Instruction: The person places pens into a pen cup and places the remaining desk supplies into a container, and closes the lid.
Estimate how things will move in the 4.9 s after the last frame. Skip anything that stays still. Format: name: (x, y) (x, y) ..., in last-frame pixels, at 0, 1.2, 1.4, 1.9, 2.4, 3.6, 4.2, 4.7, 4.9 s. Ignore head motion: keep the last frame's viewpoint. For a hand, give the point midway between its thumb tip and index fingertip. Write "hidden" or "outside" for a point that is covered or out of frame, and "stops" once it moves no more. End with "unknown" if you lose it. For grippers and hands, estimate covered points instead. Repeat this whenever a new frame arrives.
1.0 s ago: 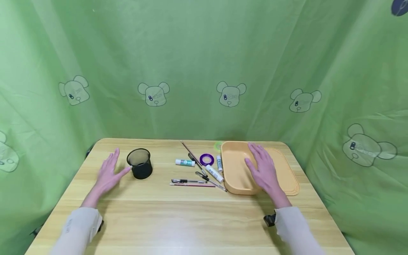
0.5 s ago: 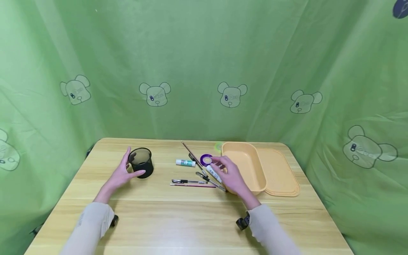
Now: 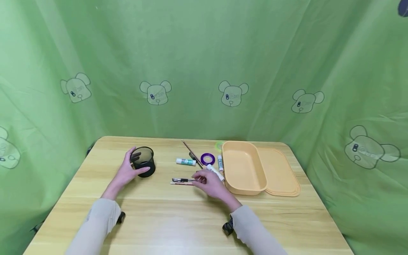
black mesh pen cup: (143, 162) (145, 162) (145, 162) (146, 162) (145, 162) (151, 162) (155, 163) stops
red pencil with white eraser: (189, 184) (191, 186) (191, 186) (191, 185) (192, 176) (197, 159) (198, 149) (197, 144) (195, 142)
left hand: (153, 156) (157, 158) (157, 158) (157, 159) (157, 159) (163, 159) (167, 160) stops
right hand: (203, 179) (200, 185) (200, 185) (200, 184) (200, 176) (205, 156) (208, 147) (207, 141) (206, 140)

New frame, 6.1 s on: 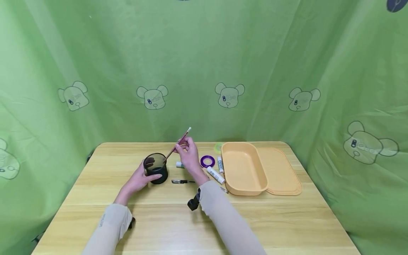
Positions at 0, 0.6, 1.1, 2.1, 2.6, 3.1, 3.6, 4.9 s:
red pencil with white eraser: (177, 145) (175, 150) (175, 151) (170, 158) stops
right hand: (188, 143) (186, 147) (185, 149) (182, 153) (182, 153) (194, 153) (196, 169) (195, 181)

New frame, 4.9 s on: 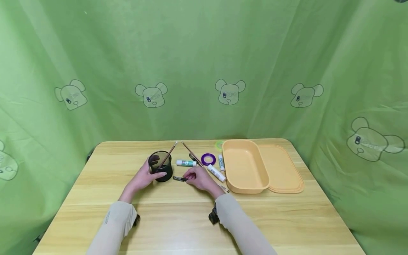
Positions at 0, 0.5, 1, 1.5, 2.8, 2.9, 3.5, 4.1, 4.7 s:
clear pen with black cap: (187, 180) (188, 180) (188, 178) (190, 171) (195, 152) (195, 152) (189, 147) (185, 143) (181, 148)
right hand: (195, 179) (195, 178) (195, 177) (199, 170) (206, 146) (206, 145) (201, 142) (197, 140) (193, 144)

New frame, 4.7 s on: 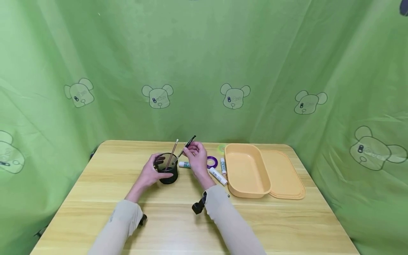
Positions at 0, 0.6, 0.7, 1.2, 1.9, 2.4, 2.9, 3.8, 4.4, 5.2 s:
clear pen with black cap: (185, 149) (181, 152) (180, 153) (177, 155) (174, 157) (171, 157) stops
clear pen with black cap: (214, 183) (214, 183) (214, 183) (214, 183) (214, 183) (214, 183) (213, 181) (212, 178) (214, 182) (207, 170)
right hand: (196, 146) (192, 149) (192, 149) (189, 151) (187, 154) (191, 154) (203, 154) (212, 173) (217, 180) (209, 167)

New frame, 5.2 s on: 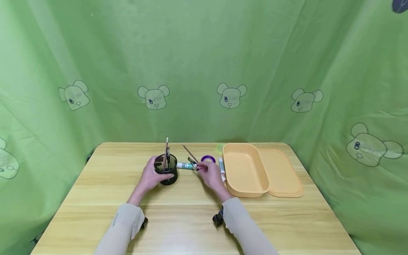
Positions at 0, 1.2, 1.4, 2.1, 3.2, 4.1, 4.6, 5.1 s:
clear pen with black cap: (204, 170) (201, 165) (201, 164) (202, 159) (193, 149) (180, 155) (177, 158) (175, 160)
right hand: (207, 167) (216, 152) (216, 151) (216, 151) (207, 144) (195, 149) (192, 152) (188, 154)

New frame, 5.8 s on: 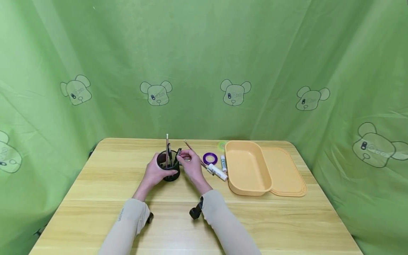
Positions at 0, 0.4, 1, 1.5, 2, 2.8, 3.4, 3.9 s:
black-capped pen: (199, 162) (199, 162) (199, 162) (199, 162) (199, 162) (197, 169) (198, 172) (198, 173)
right hand: (189, 154) (189, 154) (206, 146) (209, 151) (207, 159) (207, 166) (207, 168) (207, 170)

